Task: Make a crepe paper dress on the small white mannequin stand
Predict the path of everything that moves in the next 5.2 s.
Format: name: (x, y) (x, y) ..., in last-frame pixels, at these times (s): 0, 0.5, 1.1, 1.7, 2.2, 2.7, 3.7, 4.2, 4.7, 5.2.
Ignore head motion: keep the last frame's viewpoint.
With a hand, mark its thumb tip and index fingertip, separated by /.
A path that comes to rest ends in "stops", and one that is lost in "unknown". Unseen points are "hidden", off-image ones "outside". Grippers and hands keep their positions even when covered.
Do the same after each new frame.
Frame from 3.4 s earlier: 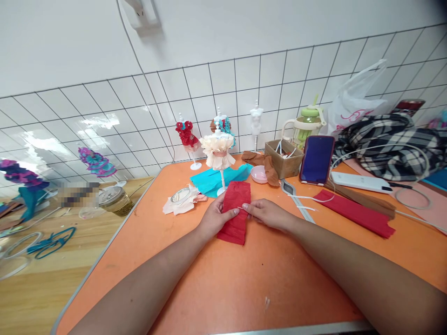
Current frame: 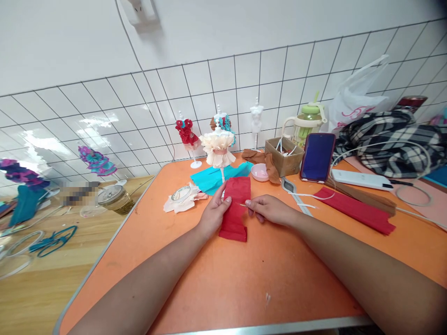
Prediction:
red crepe paper piece: (235, 207) (237, 213) (238, 211) (239, 210) (239, 213) (240, 216) (242, 210) (243, 204) stops
black thread snips: (243, 205) (243, 207) (242, 208) (242, 208) (241, 208) (241, 210) (239, 214) hidden hidden hidden
left hand: (234, 199)/(227, 181) (236, 200)/(228, 183) (242, 209)/(226, 182) (233, 199)/(229, 182) (235, 198)/(227, 182) (235, 201)/(233, 185) (248, 217)/(235, 187) stops
right hand: (244, 202)/(251, 217) (243, 202)/(256, 219) (242, 203)/(255, 219) (240, 205)/(256, 216) (241, 204)/(256, 221) (239, 206)/(256, 220) (240, 209)/(253, 221) (239, 210)/(251, 221) (238, 213)/(250, 221) (240, 207)/(248, 219)

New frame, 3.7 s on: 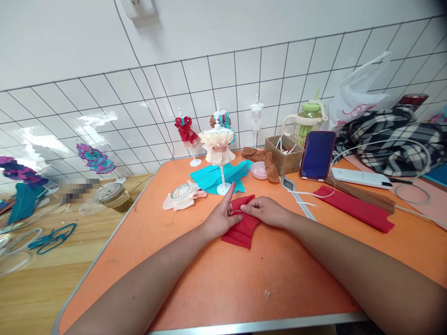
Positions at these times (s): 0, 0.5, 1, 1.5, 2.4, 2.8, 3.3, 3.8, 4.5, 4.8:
red crepe paper piece: (241, 207) (244, 202) (244, 200) (243, 201) (253, 193) (251, 192) (261, 206) (257, 207) (245, 207) (245, 207)
red crepe paper offcut: hidden hidden hidden hidden (228, 240) (216, 201) (203, 204) stops
black thread snips: (238, 211) hidden hidden hidden (263, 191) (264, 190) (259, 201) (264, 193) stops
left hand: (247, 215)/(234, 185) (248, 213)/(235, 184) (249, 214)/(236, 184) (249, 214)/(234, 183) (231, 242)/(238, 221) (209, 203)/(217, 195) (248, 223)/(255, 217) (247, 224)/(253, 218) (244, 217)/(244, 216) (243, 217)/(244, 217)
right hand: (239, 207)/(252, 219) (238, 208)/(250, 219) (237, 210)/(249, 219) (239, 204)/(247, 216) (258, 198)/(258, 198) (260, 200)/(255, 200) (255, 204)/(247, 202) (260, 196)/(256, 190) (293, 196)/(298, 199) (308, 205)/(313, 206)

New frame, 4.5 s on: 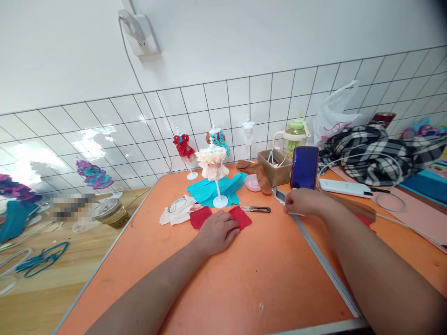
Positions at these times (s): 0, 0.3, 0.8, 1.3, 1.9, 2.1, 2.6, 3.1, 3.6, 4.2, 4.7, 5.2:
white double-sided tape strip: (298, 214) (293, 213) (291, 212) (244, 218) (239, 212) (238, 212) (234, 205) (237, 211) (236, 217) stops
left hand: (239, 230)/(239, 229) (238, 230)/(239, 230) (241, 233)/(243, 232) (242, 221)/(242, 227) (233, 215)/(235, 221) (233, 214)/(234, 221) (232, 214)/(236, 211) (236, 222)/(242, 214) (236, 218)/(242, 222) (233, 217)/(241, 216) (235, 221)/(240, 227) (236, 221)/(243, 223)
right hand: (285, 208)/(290, 210) (299, 216)/(304, 217) (293, 215)/(297, 214) (252, 222)/(249, 217) (247, 211)/(246, 211) (246, 211)/(246, 213) (258, 204)/(254, 191) (244, 216)/(240, 214) (240, 216)/(238, 218) (239, 218)/(233, 215) (240, 219)/(238, 219) (239, 216)/(241, 220)

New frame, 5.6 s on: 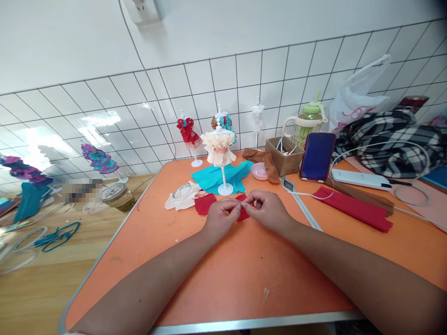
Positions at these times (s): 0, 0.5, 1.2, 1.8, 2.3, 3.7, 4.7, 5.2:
white double-sided tape strip: (242, 204) (248, 197) (242, 202) (241, 202) (237, 209) (239, 210) (247, 211) hidden
left hand: (242, 206)/(248, 210) (238, 203)/(243, 209) (239, 203)/(243, 212) (232, 205)/(237, 214) (236, 212)/(239, 219) (237, 208)/(239, 216) (244, 216)/(250, 215) (246, 222)/(253, 219)
right hand: (246, 205)/(246, 209) (255, 192)/(257, 195) (271, 151)/(274, 155) (282, 145)/(276, 144) (241, 216)/(236, 208) (244, 208)/(238, 207) (278, 194)/(274, 196) (278, 199)/(273, 196)

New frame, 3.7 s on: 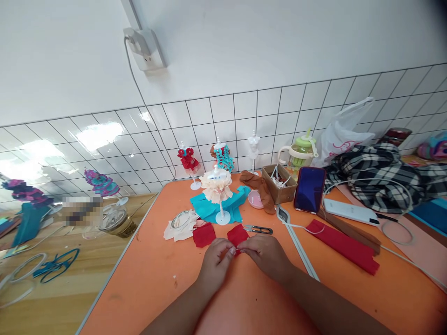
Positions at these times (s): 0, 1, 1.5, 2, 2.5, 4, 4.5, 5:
left hand: (235, 249)/(236, 256) (241, 257)/(247, 254) (243, 263)/(250, 258) (243, 264)/(250, 265) stops
right hand: (242, 248)/(236, 246) (274, 228)/(271, 228) (274, 233)/(270, 229) (273, 233)/(274, 230) (274, 229)/(272, 227) (294, 226)/(297, 224) (292, 229)/(291, 227) (291, 212)/(289, 210)

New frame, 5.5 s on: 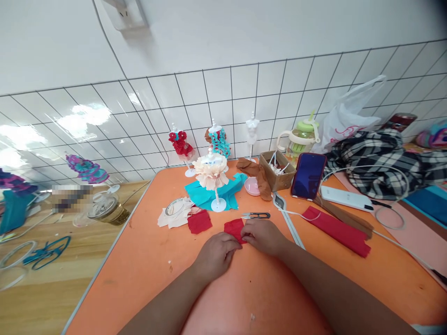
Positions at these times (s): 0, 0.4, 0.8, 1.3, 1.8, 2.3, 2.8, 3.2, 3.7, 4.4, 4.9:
left hand: (234, 248)/(243, 250) (231, 247)/(242, 246) (231, 250)/(240, 251) (230, 248)/(239, 249) (237, 247)/(237, 246) (233, 243)/(234, 243) (232, 240)/(234, 240) stops
right hand: (246, 237)/(244, 240) (261, 211)/(258, 211) (282, 167)/(280, 159) (241, 242)/(237, 244) (242, 240)/(242, 242) (242, 238)/(242, 239) stops

